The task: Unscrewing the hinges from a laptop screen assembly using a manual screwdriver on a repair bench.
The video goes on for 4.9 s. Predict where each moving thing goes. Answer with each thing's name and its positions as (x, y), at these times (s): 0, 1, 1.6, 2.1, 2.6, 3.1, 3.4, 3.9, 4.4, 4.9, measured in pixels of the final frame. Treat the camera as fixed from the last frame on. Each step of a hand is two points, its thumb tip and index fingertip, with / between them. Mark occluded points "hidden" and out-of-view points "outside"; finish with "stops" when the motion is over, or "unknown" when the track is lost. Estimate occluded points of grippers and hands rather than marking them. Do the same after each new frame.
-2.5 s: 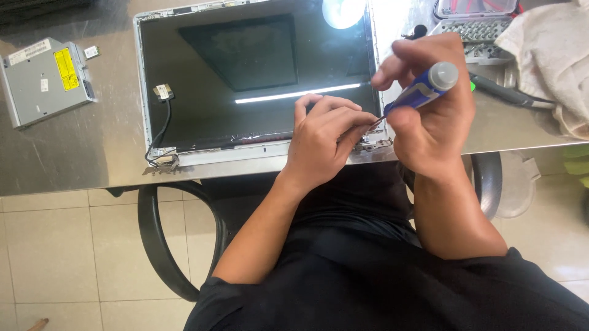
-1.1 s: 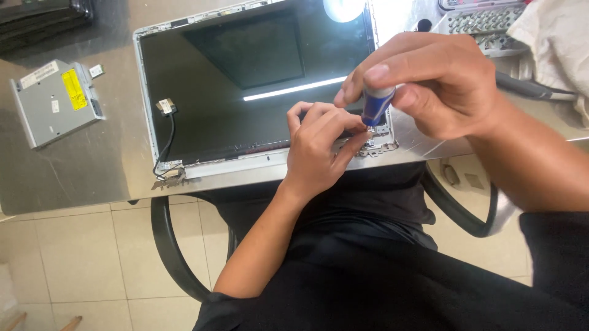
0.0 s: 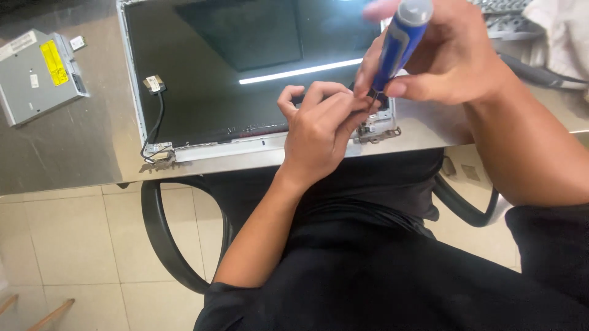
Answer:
blue and grey screwdriver: (394, 55) (375, 68) (376, 52) (394, 57) (396, 61) (407, 46) (448, 30) (463, 18) (473, 7) outside
left hand: (367, 109)/(368, 107) (340, 128)/(339, 111) (334, 127)/(346, 101) (336, 120)/(349, 106) (329, 119)/(339, 110) (327, 116)/(337, 109) (329, 112)/(321, 92) (351, 110)/(335, 92) (342, 116)/(341, 111) (348, 112)/(349, 108)
right hand: (385, 100)/(366, 20) (368, 117)/(361, 106) (369, 118)/(352, 75) (380, 109)/(349, 72) (384, 108)/(350, 65) (379, 100)/(353, 60) (410, 81)/(404, 31) (425, 63)/(431, 17) (448, 40)/outside (454, 16)/outside

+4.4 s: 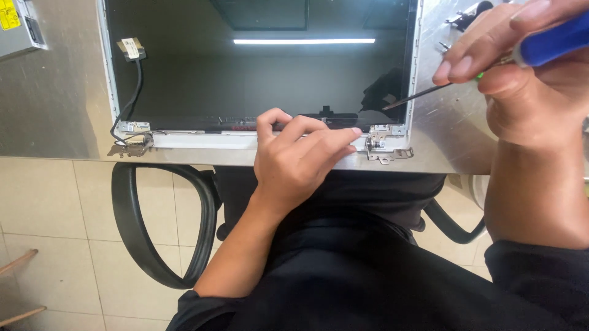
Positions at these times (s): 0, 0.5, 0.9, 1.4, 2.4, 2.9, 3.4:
blue and grey screwdriver: (538, 49) (574, 22) outside outside outside outside outside
left hand: (352, 136)/(352, 131) (360, 135)/(362, 128) (350, 142)/(348, 137) (277, 15)/(255, 8) outside outside outside
right hand: (497, 80)/(518, 25) (519, 60)/outside (540, 20)/outside outside outside outside outside

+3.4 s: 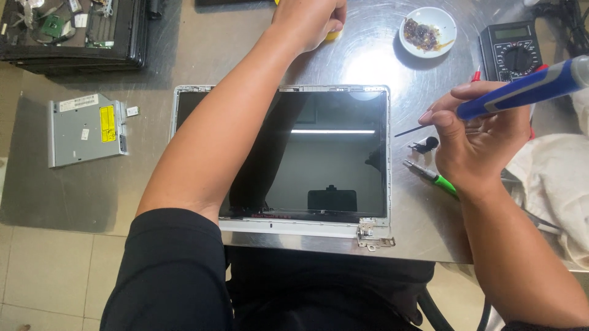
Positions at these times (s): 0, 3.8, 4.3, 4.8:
blue and grey screwdriver: (488, 104) hidden hidden (462, 120)
laptop screen assembly: (281, 158) hidden hidden (233, 162)

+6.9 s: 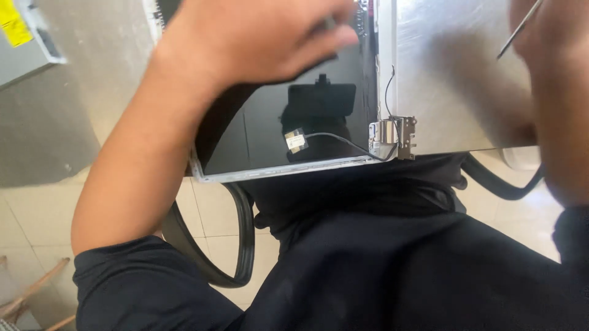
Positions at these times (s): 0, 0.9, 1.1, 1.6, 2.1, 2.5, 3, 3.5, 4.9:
blue and grey screwdriver: (525, 23) (524, 88) (496, 108) (464, 88) (444, 38) (430, 21) (442, 8) (449, 16) (449, 16)
left hand: (348, 36)/(334, 15) (338, 159)/(354, 106) (360, 131)/(338, 116) (346, 136)/(348, 124) (389, 168)/(362, 168) (385, 147)/(379, 122) (386, 133)/(381, 117) (384, 136)/(383, 116) (374, 124)/(382, 110)
right hand: outside/(527, 26) (512, 116)/(471, 116) (454, 137)/(451, 129) (442, 112)/(447, 112) (437, 77)/(457, 49) (421, 38)/(434, 16) (443, 24)/outside (449, 48)/outside (399, 164)/(412, 112)

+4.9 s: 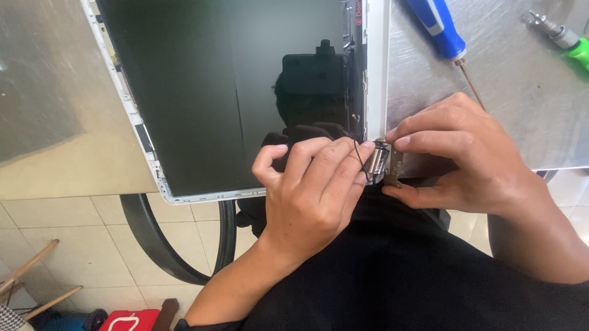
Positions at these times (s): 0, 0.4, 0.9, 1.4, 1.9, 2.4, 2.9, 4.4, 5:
silver hinge cover: (377, 160) (376, 162) (374, 165) (373, 167) (378, 168) (378, 166) (370, 168) (375, 174) (376, 171)
left hand: (356, 160)/(365, 144) (358, 159)/(362, 153) (355, 164)/(362, 158) (355, 174)/(354, 171) (375, 176)/(367, 161) (382, 163)/(371, 149) (359, 176)/(358, 144) (353, 169)/(356, 157) (354, 169)/(360, 137)
right hand: (384, 190)/(400, 141) (383, 190)/(397, 142) (383, 192)/(395, 143) (381, 190)/(402, 146) (382, 189)/(402, 147) (384, 191)/(398, 148) (388, 194)/(388, 153) (387, 162)/(394, 155) (389, 163)/(397, 152)

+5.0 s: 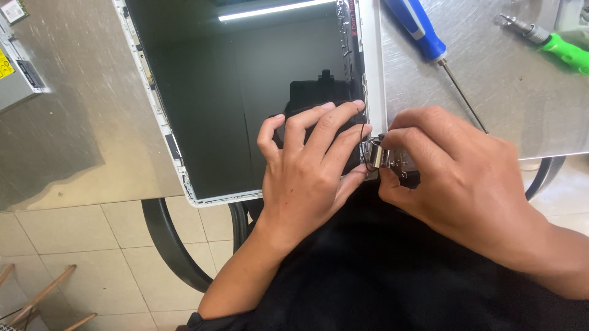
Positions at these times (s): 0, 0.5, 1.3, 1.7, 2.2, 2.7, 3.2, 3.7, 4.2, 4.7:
blue and grey screwdriver: (431, 45) (431, 45) (431, 45) (431, 45) (431, 45) (431, 45) (431, 45) (431, 45) (433, 36) (471, 79)
silver hinge cover: (375, 155) (382, 157) (382, 158) (384, 161) (387, 187) (392, 197) (383, 208) (375, 208) (366, 208) (366, 208)
left hand: (358, 162)/(360, 130) (364, 161)/(364, 140) (372, 158)/(363, 146) (369, 161)/(369, 144) (372, 203)/(376, 171) (376, 192)/(390, 184) (376, 203)/(384, 197) (389, 213)/(388, 211) (382, 238)/(374, 226) outside
right hand: (389, 152)/(394, 140) (388, 159)/(394, 145) (391, 155)/(390, 144) (391, 163)/(394, 144) (390, 184)/(390, 168) (396, 184)/(398, 179) (385, 197)/(389, 191) (463, 113)/(485, 101) (448, 70)/(448, 16) (451, 110)/(502, 65)

